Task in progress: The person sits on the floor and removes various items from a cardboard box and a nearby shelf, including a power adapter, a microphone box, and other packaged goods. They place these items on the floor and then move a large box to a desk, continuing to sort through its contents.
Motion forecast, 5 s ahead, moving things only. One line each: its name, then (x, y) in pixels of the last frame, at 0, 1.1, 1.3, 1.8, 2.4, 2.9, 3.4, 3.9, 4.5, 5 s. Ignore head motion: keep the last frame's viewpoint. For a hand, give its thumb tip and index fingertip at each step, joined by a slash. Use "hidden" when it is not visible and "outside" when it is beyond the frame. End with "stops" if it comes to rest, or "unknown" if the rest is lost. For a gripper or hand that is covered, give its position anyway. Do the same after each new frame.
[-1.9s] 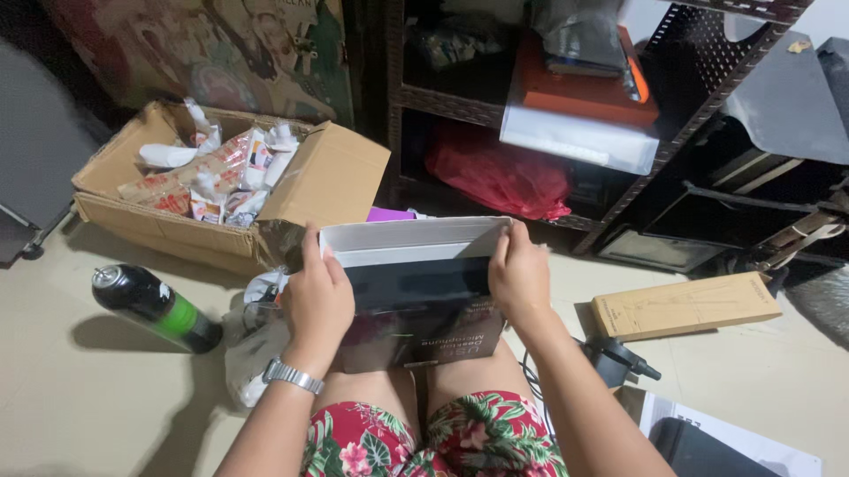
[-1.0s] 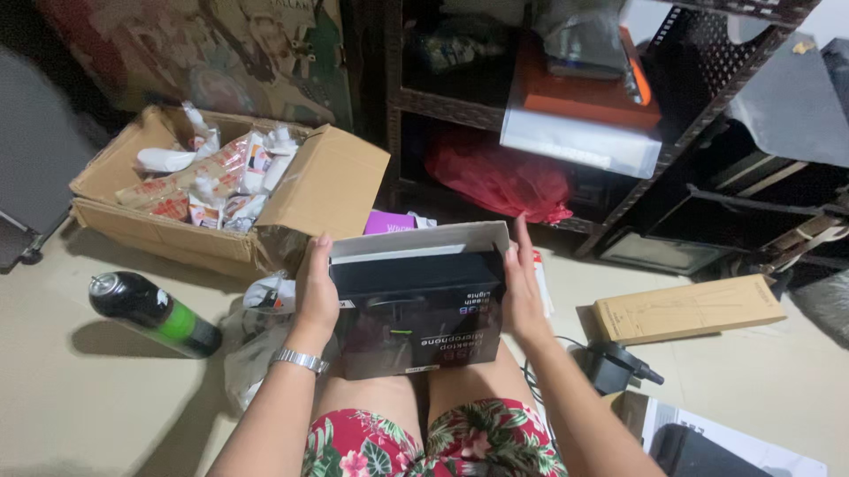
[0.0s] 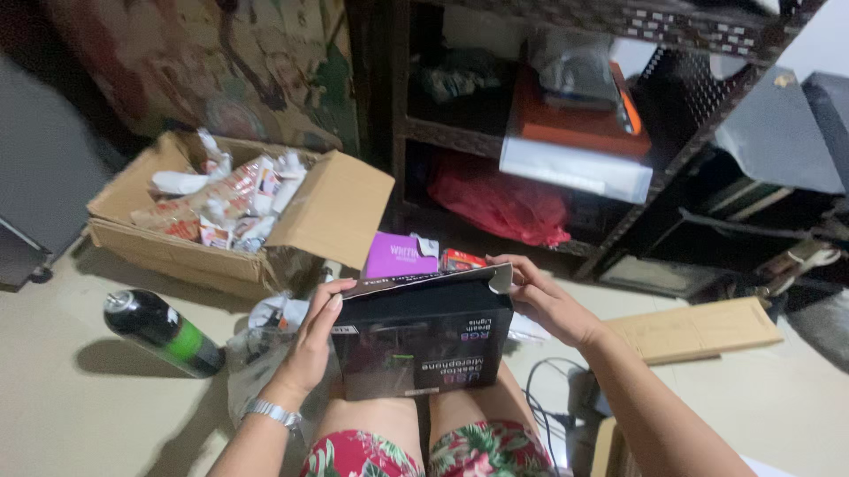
black USB microphone box: (423, 335) (432, 335) (428, 336) (429, 343) (431, 327) (459, 296) (474, 324) stops
left hand: (336, 301)/(354, 290) (367, 304)/(359, 280) (363, 302)/(355, 279) (340, 299)/(355, 289) (337, 284)/(361, 293) (418, 274)/(397, 267) (483, 220)/(444, 199) outside/(463, 3) outside outside
right hand: (513, 294)/(496, 264) (517, 292)/(516, 289) (519, 288)/(520, 304) (513, 290)/(493, 279) (525, 266)/(491, 308) (523, 313)/(530, 280) (530, 258)/(560, 217) (655, 29)/(678, 3) outside (489, 70)/(495, 63)

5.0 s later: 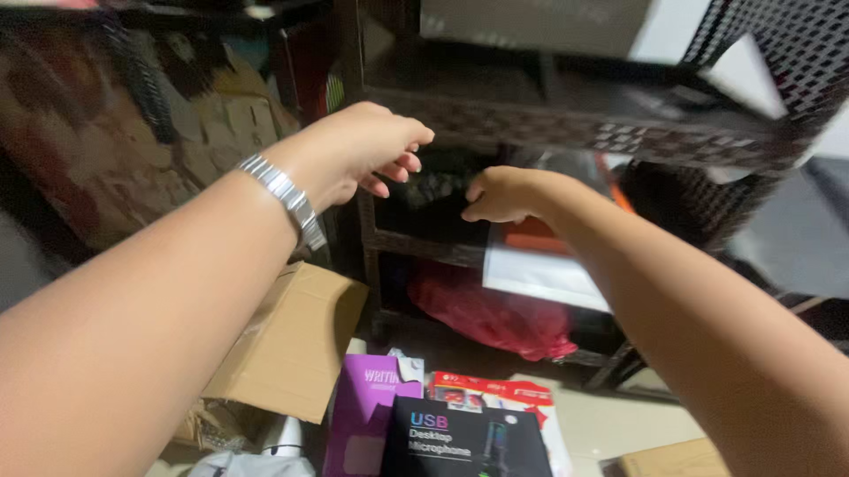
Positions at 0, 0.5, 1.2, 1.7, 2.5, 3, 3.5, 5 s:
black USB microphone box: (471, 441) (471, 441) (471, 441) (471, 441) outside outside outside outside
blue blister pack: (442, 189) (459, 178) (469, 224) outside outside outside outside outside
stack of orange ULTRA box, white folder and papers: (544, 245) (544, 245) (544, 245) (544, 245) (544, 245) (544, 245) (544, 245) (627, 459)
left hand: (426, 134)/(415, 154) (424, 169)/(418, 185) (417, 244)/(397, 250) (443, 428)/(496, 363) outside/(441, 469) outside (544, 271)/(517, 282) (495, 383)/(493, 348)
right hand: (471, 213)/(478, 200) (426, 202)/(439, 177) (525, 217)/(503, 172) (599, 375)/(575, 360) (577, 464)/outside outside (637, 275)/(640, 275) (666, 400)/(635, 369)

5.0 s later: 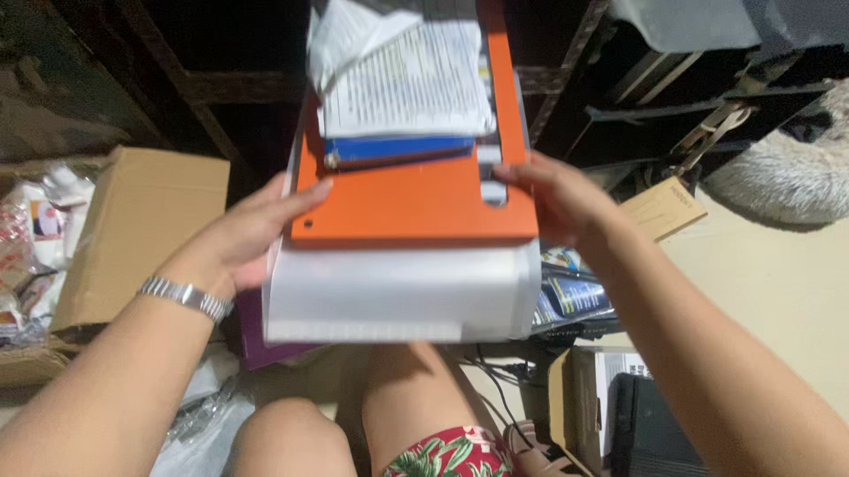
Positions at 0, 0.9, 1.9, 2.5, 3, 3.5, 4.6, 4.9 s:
stack of orange ULTRA box, white folder and papers: (409, 192) (508, 289) (494, 191) stops
crumpled translucent plastic bag: hidden outside outside outside outside outside (209, 20) (96, 78)
left hand: (325, 184)/(340, 165) (421, 235)/(398, 244) (404, 231)/(387, 227) (318, 152)/(308, 91) (237, 53)/(198, 60) (213, 17)/(200, 38) (201, 25)/outside (77, 64)/(165, 68)
right hand: (501, 168)/(485, 155) (568, 327)/(558, 316) (529, 276)/(521, 270) (363, 91)/(303, 106) (403, 77)/(404, 46) (432, 8)/outside (234, 28)/outside (165, 129)/(56, 62)

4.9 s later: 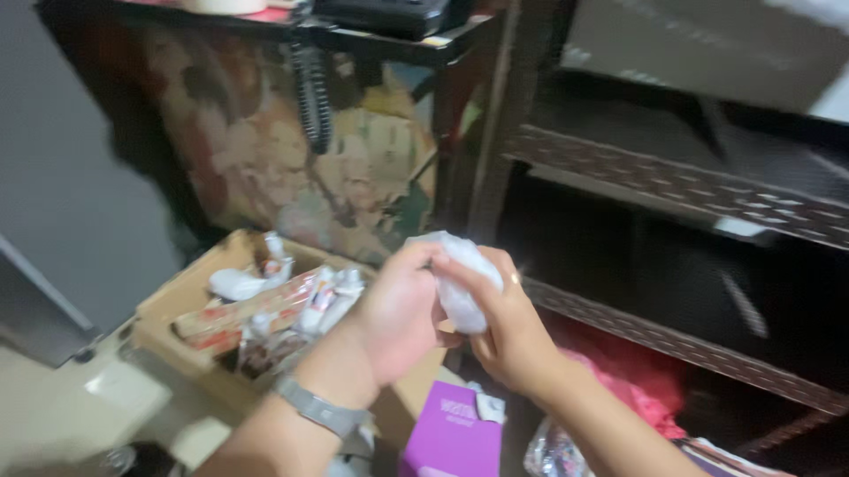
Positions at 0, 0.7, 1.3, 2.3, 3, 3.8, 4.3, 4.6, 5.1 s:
crumpled translucent plastic bag: (460, 278) (271, 339) (283, 359) hidden hidden (182, 365) stops
large open cardboard box of white pouches: (272, 329) (272, 329) (272, 329) (272, 329) (272, 329) (272, 329) (272, 329) (272, 329) (261, 360)
left hand: (432, 247)/(483, 265) (276, 336)/(288, 350) (314, 360)/(293, 374) (585, 23)/outside (602, 22)/outside outside (545, 117)/(535, 45) (178, 231)/(143, 213) (201, 415)/(168, 454)
right hand: (466, 314)/(438, 256) (295, 372)/(305, 368) (302, 396)/(306, 350) outside (642, 4)/(659, 6) (684, 7)/(689, 25) unknown

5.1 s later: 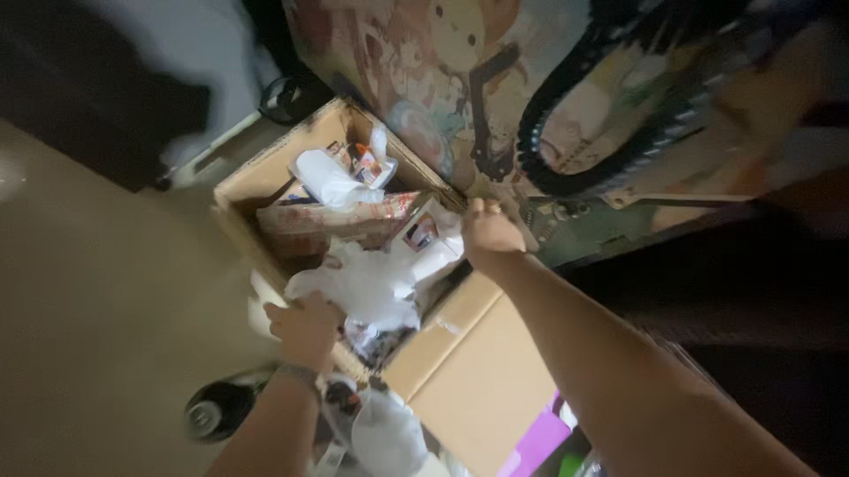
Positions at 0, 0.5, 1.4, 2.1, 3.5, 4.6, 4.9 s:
large open cardboard box of white pouches: (378, 258) (383, 256) (404, 269) (481, 287) hidden outside outside
left hand: (320, 292)/(279, 304) (329, 309)/(320, 311) (312, 310)/(307, 305) (228, 338)/(230, 345) unknown
right hand: (471, 225)/(479, 210) (443, 223)/(468, 203) (487, 210)/(498, 196) (644, 190)/(651, 179) unknown

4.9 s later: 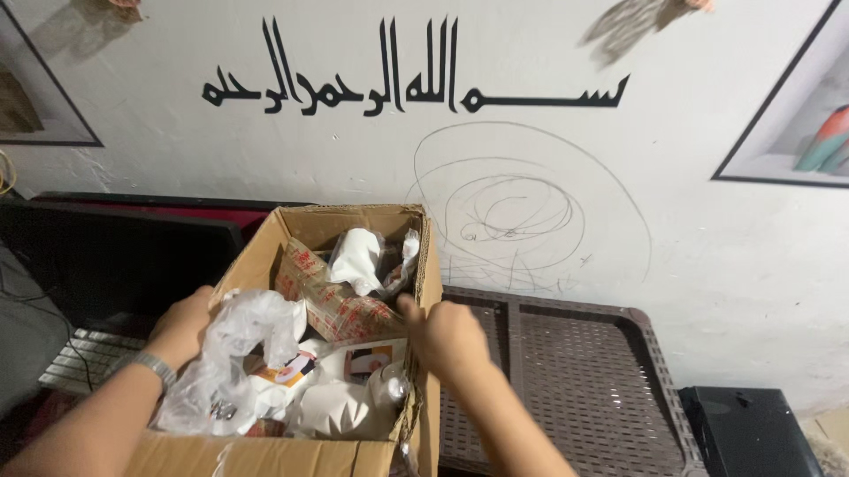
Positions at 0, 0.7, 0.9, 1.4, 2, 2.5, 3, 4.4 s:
large open cardboard box of white pouches: (316, 344) (316, 353) (313, 356) (319, 351) (323, 349) (353, 351) (365, 361) (354, 411)
small pink pouch with keys: hidden hidden hidden hidden (465, 301) (522, 324) (501, 298) (575, 363)
left hand: (214, 309)/(213, 302) (218, 312)/(211, 300) (222, 319)/(208, 303) (221, 319)/(212, 302) (224, 310)/(213, 299) (238, 311)/(232, 298) (247, 328)/(240, 321) (326, 363)/(284, 309)
right hand: (412, 311)/(432, 333) (433, 316)/(460, 299) (432, 313)/(455, 300) (439, 313)/(454, 315) (459, 305)/(463, 312) (528, 312)/(531, 311) (488, 302)/(493, 308) (577, 358)/(580, 349)

